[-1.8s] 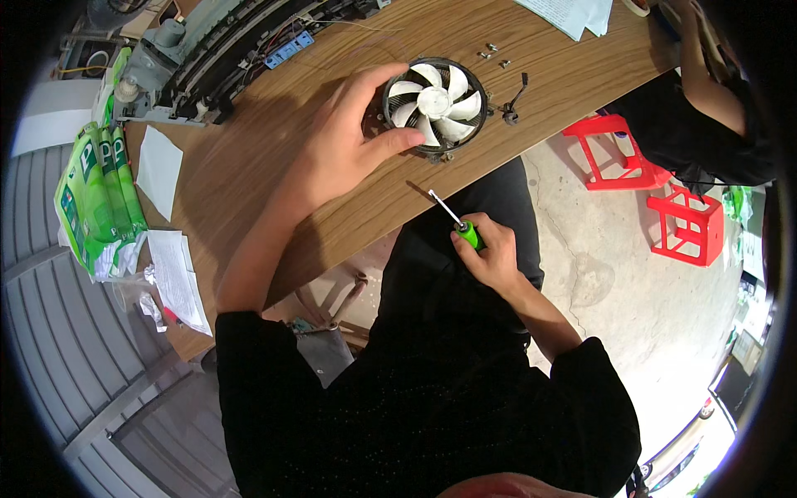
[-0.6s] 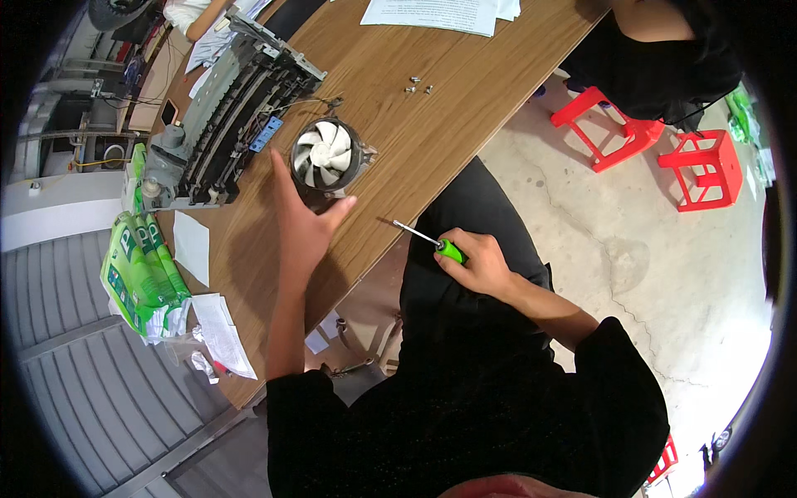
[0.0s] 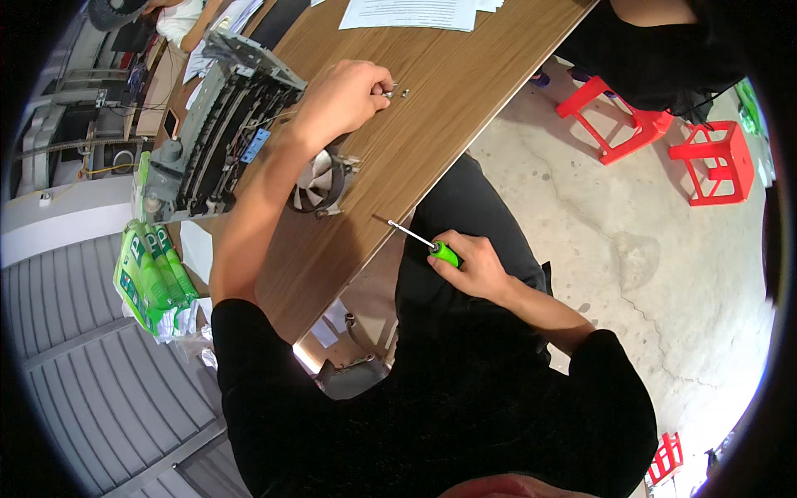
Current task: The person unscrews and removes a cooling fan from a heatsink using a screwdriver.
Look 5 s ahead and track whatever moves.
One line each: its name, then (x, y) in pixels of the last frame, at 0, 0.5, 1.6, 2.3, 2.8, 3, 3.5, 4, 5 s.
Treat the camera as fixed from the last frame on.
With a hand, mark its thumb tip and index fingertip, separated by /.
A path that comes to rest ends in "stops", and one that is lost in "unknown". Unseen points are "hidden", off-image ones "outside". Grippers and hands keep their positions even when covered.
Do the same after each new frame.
green-handled screwdriver: (437, 249) (444, 246) (464, 266) (459, 265) (454, 265) (453, 265) (453, 264) (471, 257) (451, 150)
small metal screw: (387, 95) hidden hidden (390, 244) (380, 244) (380, 244) (374, 246) (388, 243) (366, 162)
left hand: (383, 98)/(382, 86) (366, 110)/(374, 102) (397, 257)/(391, 243) (389, 247)/(387, 233) (371, 243)/(382, 233) (374, 242)/(384, 236) (373, 245)/(381, 235) (393, 242)/(388, 230) (365, 174)/(386, 150)
right hand: (432, 260)/(437, 248) (438, 262)/(442, 248) (453, 277)/(449, 245) (449, 279)/(445, 246) (445, 280)/(439, 246) (443, 280)/(438, 247) (444, 278)/(437, 245) (469, 265)/(457, 230) (487, 238)/(498, 113)

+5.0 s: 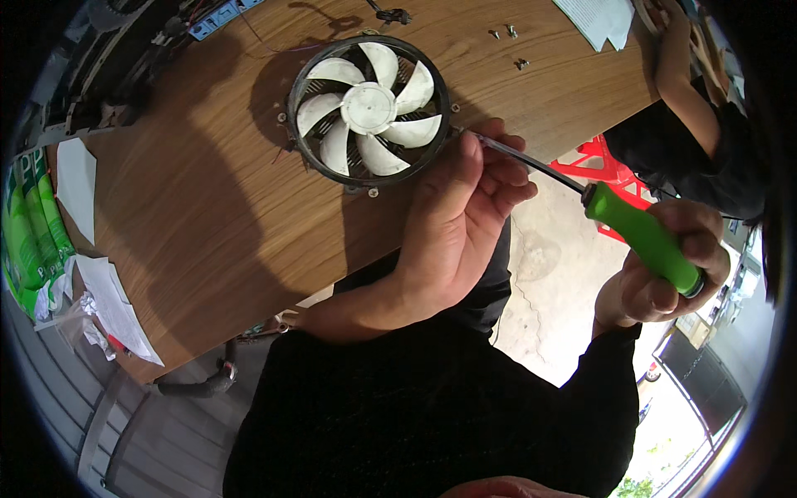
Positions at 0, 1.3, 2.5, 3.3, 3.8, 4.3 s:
cooling fan with white blades on heatsink: (369, 108) (369, 108) (404, 124) (414, 128) (409, 142) (407, 143)
green-handled screwdriver: (604, 203) (638, 183) (551, 117) (545, 129) (523, 212) (508, 215)
small metal screw: (470, 133) (542, 133) hidden hidden (483, 191) hidden
left hand: (446, 143)/(489, 125) (414, 250)/(421, 239) (371, 186)/(335, 67) (376, 184)/(361, 62) (380, 192)/(374, 98) (391, 204)/(379, 108)
right hand: (642, 334)/(682, 234) (632, 217)/(681, 211) (528, 101)/(535, 85) (529, 108)/(531, 96) (478, 192)/(483, 176) (464, 185)/(476, 174)

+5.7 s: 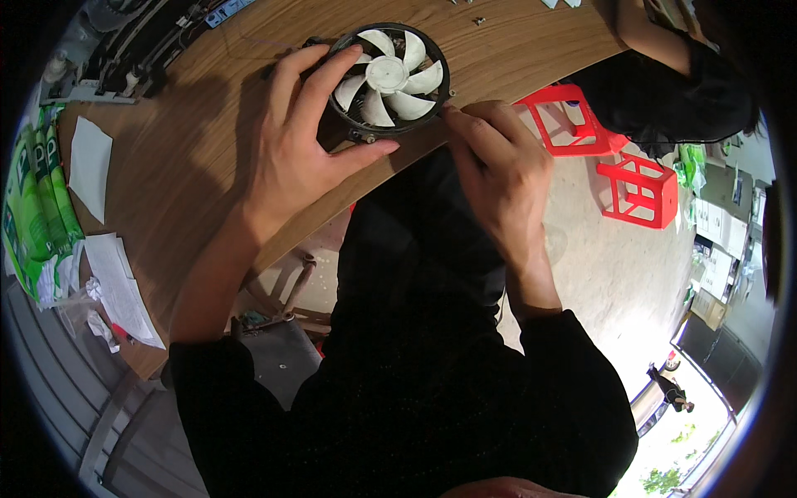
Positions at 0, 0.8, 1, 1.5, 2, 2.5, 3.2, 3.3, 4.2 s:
green-handled screwdriver: hidden (594, 91) (582, 72) (548, 60) (528, 47) (526, 71) (511, 54) (508, 34) (506, 38)
left hand: (384, 143)/(364, 50) (385, 137)/(353, 50) (382, 138)/(355, 50) (383, 137)/(355, 52) (382, 135)/(356, 49) (377, 138)/(355, 48) (372, 140)/(341, 38) (372, 140)/(342, 37) (376, 141)/(348, 41)
right hand: (454, 129)/(449, 116) (687, 96)/(696, 54) unknown

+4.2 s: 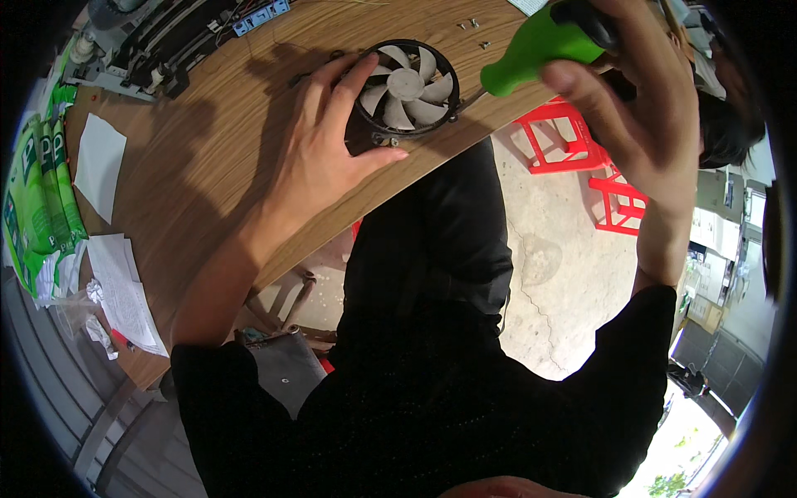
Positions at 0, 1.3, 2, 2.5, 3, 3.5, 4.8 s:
cooling fan with white blades on heatsink: (405, 85) (407, 87) (360, 99) (377, 82) (371, 92) (381, 92) (384, 106)
green-handled screwdriver: (521, 62) (640, 57) (509, 50) (473, 136) (471, 147) (476, 145) (485, 126)
small metal screw: (486, 45) (486, 45) (456, 89) (434, 123) hidden hidden hidden
left hand: (392, 153)/(373, 58) (397, 154)/(374, 59) (344, 156)/(324, 75) (359, 159)/(354, 112) (354, 150)/(347, 48) (367, 156)/(354, 59) (360, 163)/(345, 69)
right hand: (537, 67)/outside (661, 13)/(652, 6) (493, 50)/(495, 40) (437, 138)/(444, 121) (438, 138)/(445, 124) (445, 136)/(452, 122) (453, 128)/(452, 110)

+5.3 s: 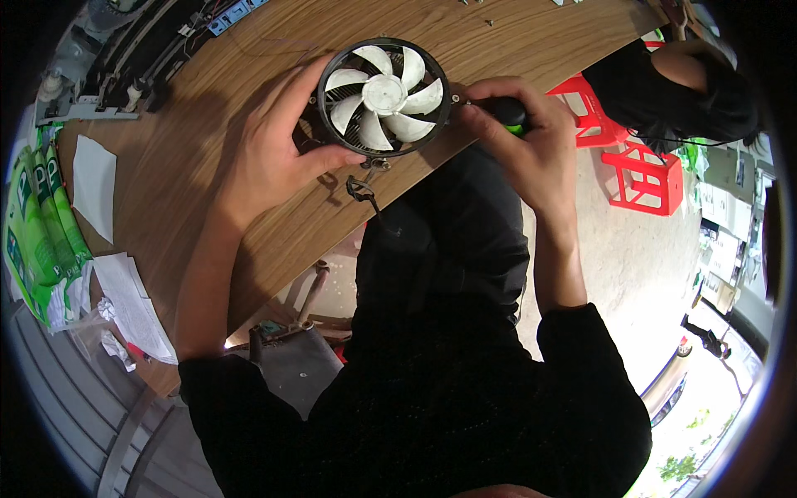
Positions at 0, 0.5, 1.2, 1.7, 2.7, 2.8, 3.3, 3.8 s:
green-handled screwdriver: (506, 115) (493, 130) (492, 145) (519, 144) (582, 145) (615, 134) (573, 89) (576, 89)
right hand: (465, 113)/(469, 98) (451, 129)/(462, 112) (457, 137)/(460, 115) (453, 144)/(454, 123) (617, 100)/(605, 86) (701, 106)/(672, 70) (685, 52)/(650, 44) (701, 64)/(660, 52)

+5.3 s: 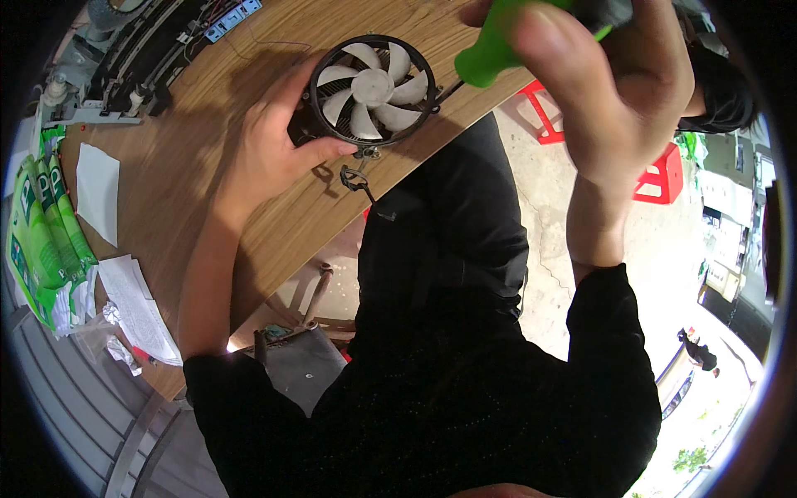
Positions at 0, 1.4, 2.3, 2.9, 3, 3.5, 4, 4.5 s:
green-handled screwdriver: (491, 54) (502, 40) (491, 51) (490, 51) (499, 59) (506, 43) (508, 53) (518, 50)
right hand: outside outside (585, 39)/outside unknown

